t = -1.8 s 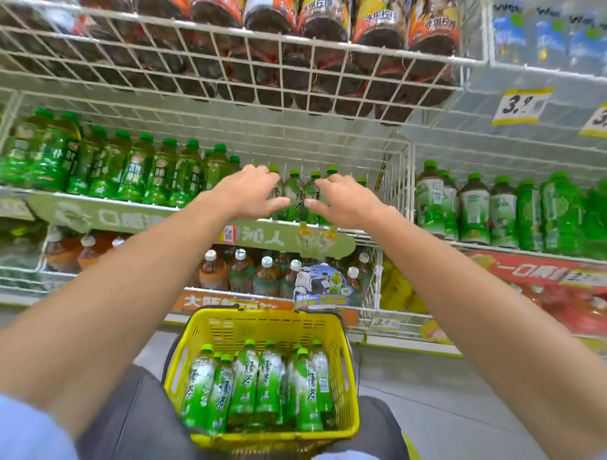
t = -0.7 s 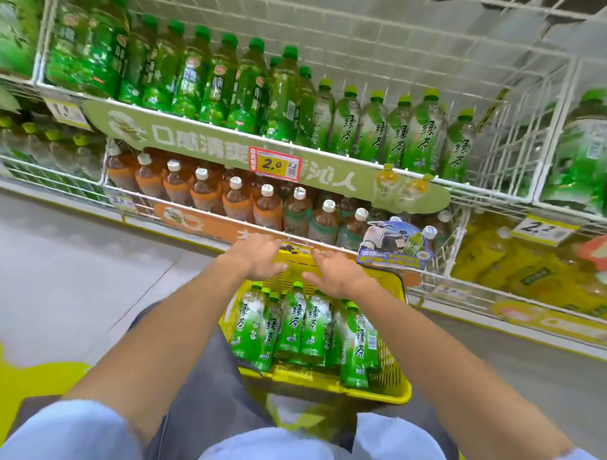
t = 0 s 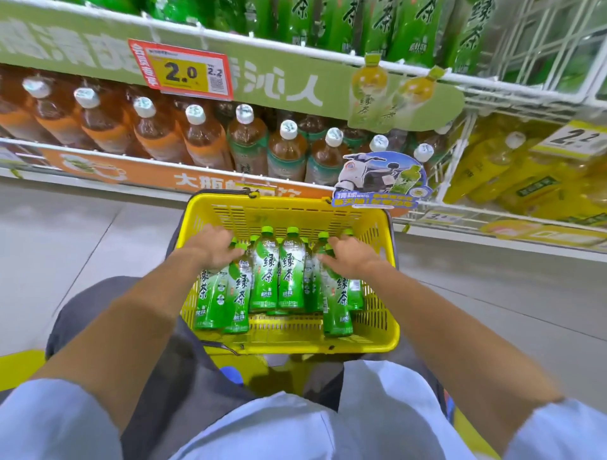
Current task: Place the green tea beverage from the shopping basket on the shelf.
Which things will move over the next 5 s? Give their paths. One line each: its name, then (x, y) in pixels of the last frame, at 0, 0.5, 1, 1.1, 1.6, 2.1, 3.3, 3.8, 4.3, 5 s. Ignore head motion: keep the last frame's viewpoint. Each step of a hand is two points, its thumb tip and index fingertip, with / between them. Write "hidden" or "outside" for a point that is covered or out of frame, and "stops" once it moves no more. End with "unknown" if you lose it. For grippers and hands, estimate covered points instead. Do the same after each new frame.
green tea bottle: (212, 294) (216, 294) (216, 292) (216, 291) (225, 296) (243, 293) outside outside outside outside
green tea bottle: (335, 294) (335, 291) (336, 293) (336, 293) (339, 298) (343, 295) outside outside outside outside
left hand: (241, 248)/(223, 247) (235, 249)/(231, 238) (231, 255)/(232, 242) (233, 256)/(227, 240) (252, 274)/(238, 254) (266, 270)/(241, 231) outside outside outside outside
right hand: (320, 255)/(333, 248) (327, 255)/(333, 243) (332, 259)/(335, 243) (332, 260)/(338, 242) (326, 282)/(345, 251) (329, 288)/(350, 250) outside outside outside outside

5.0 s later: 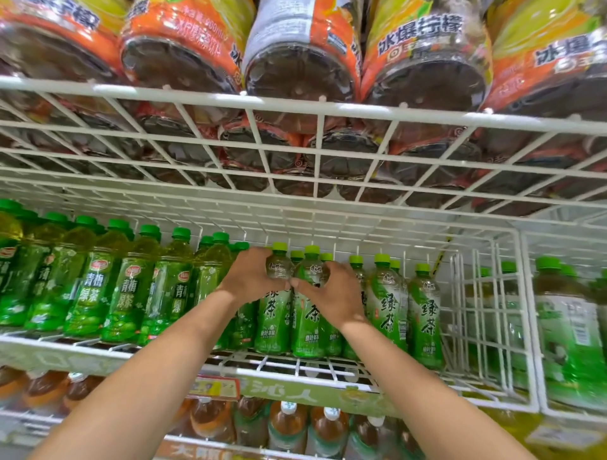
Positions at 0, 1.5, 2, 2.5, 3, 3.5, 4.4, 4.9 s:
green tea bottle: (275, 302) (275, 287) stops
green tea bottle: (309, 304) (311, 319) stops
left hand: (290, 285)/(280, 268) (302, 362)/(277, 316) outside/(240, 390) outside outside outside outside outside
right hand: (288, 279)/(316, 270) (316, 361)/(334, 304) outside/(335, 382) outside outside outside outside outside

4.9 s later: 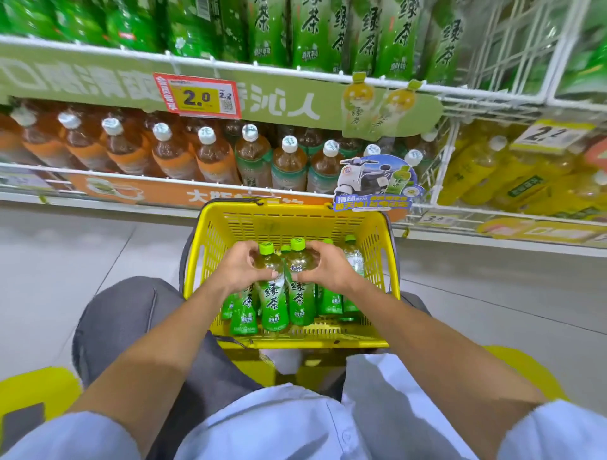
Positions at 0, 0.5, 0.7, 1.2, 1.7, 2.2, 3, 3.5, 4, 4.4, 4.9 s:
green tea bottle: (272, 289) (278, 276) (269, 258) (293, 21) outside outside (368, 5) (366, 7) (369, 4) (363, 0) (363, 0)
green tea bottle: (301, 284) (311, 272) (310, 254) (381, 18) outside outside (464, 16) (449, 20) (450, 18) (455, 13) (449, 28)
left hand: (280, 277)/(263, 260) (280, 250)/(270, 237) (274, 222)/(269, 213) outside outside outside outside outside outside outside outside
right hand: (294, 282)/(305, 250) (299, 268)/(316, 225) (298, 247)/(312, 200) outside outside outside outside outside (442, 3)/outside outside outside

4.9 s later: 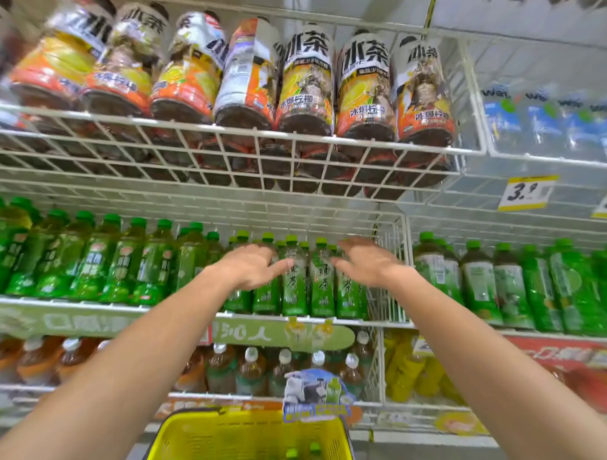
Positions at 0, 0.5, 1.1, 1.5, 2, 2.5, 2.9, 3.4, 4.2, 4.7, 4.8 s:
green tea bottle: outside outside outside outside outside outside outside outside outside outside (253, 448)
left hand: (295, 258)/(270, 255) (243, 310)/(209, 306) (214, 402)/(182, 409) outside outside outside outside outside outside/(230, 447) (229, 423)/(220, 396) (228, 407)/(218, 372)
right hand: (330, 257)/(339, 239) (262, 313)/(275, 282) (219, 408)/(240, 382) outside/(255, 450) outside outside outside outside outside/(277, 455) (235, 458)/(264, 393) (233, 437)/(261, 375)

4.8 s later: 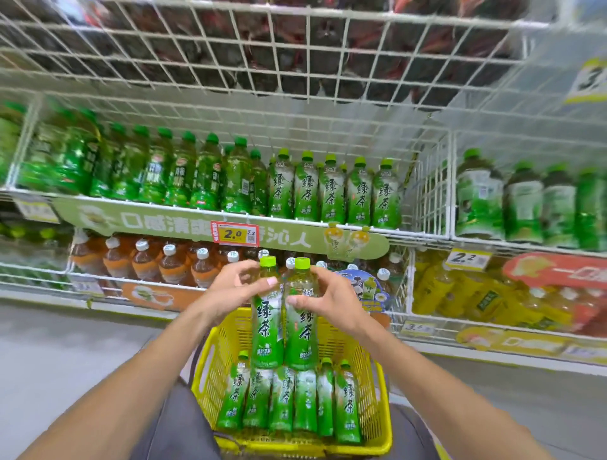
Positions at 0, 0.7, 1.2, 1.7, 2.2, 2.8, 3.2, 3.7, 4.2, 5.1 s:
green tea bottle: (267, 313) (263, 155) (262, 170) (262, 177) stops
green tea bottle: (301, 314) (294, 161) (288, 175) stops
left hand: (280, 278)/(268, 262) (276, 129)/(268, 123) (273, 149)/(260, 138) (273, 154)/(260, 139) (274, 155)/(262, 144) (272, 150)/(260, 152) (277, 163)/(259, 161) (291, 204)/(267, 194) (278, 278)/(257, 270) (274, 352)/(256, 349)
right hand: (285, 301)/(304, 268) (278, 141)/(304, 128) (275, 157)/(291, 155) (277, 163)/(289, 163) (278, 165)/(291, 165) (285, 152)/(300, 149) (286, 168)/(302, 156) (307, 208)/(319, 185) (295, 279)/(309, 263) (295, 360)/(311, 354)

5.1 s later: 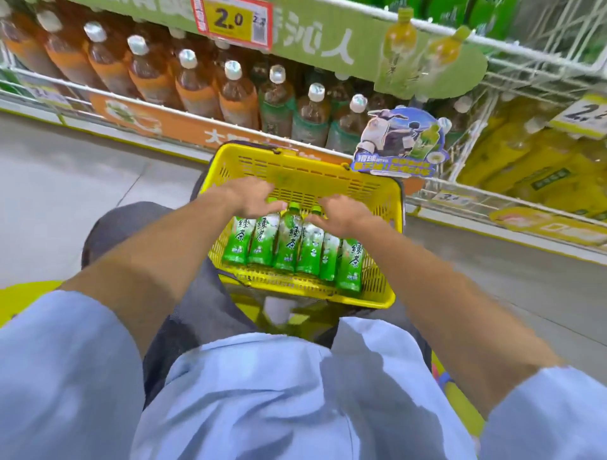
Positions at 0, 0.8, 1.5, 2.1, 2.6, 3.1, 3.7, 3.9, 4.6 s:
green tea bottle: (265, 235) (265, 235) (264, 238) (270, 242) (271, 242) (275, 211) (291, 84) outside outside
green tea bottle: (311, 244) (311, 244) (311, 241) (305, 248) (306, 248) (305, 212) (360, 74) outside outside
left hand: (284, 204)/(263, 197) (283, 209)/(266, 214) (280, 217)/(267, 214) (289, 231)/(276, 215) (287, 234)/(277, 213) (284, 196)/(281, 184) (323, 36)/(298, 17) outside outside
right hand: (307, 216)/(325, 210) (309, 221)/(327, 227) (304, 222)/(323, 222) (295, 240)/(307, 222) (298, 243)/(311, 219) (296, 206)/(301, 180) (349, 47)/(360, 5) outside outside

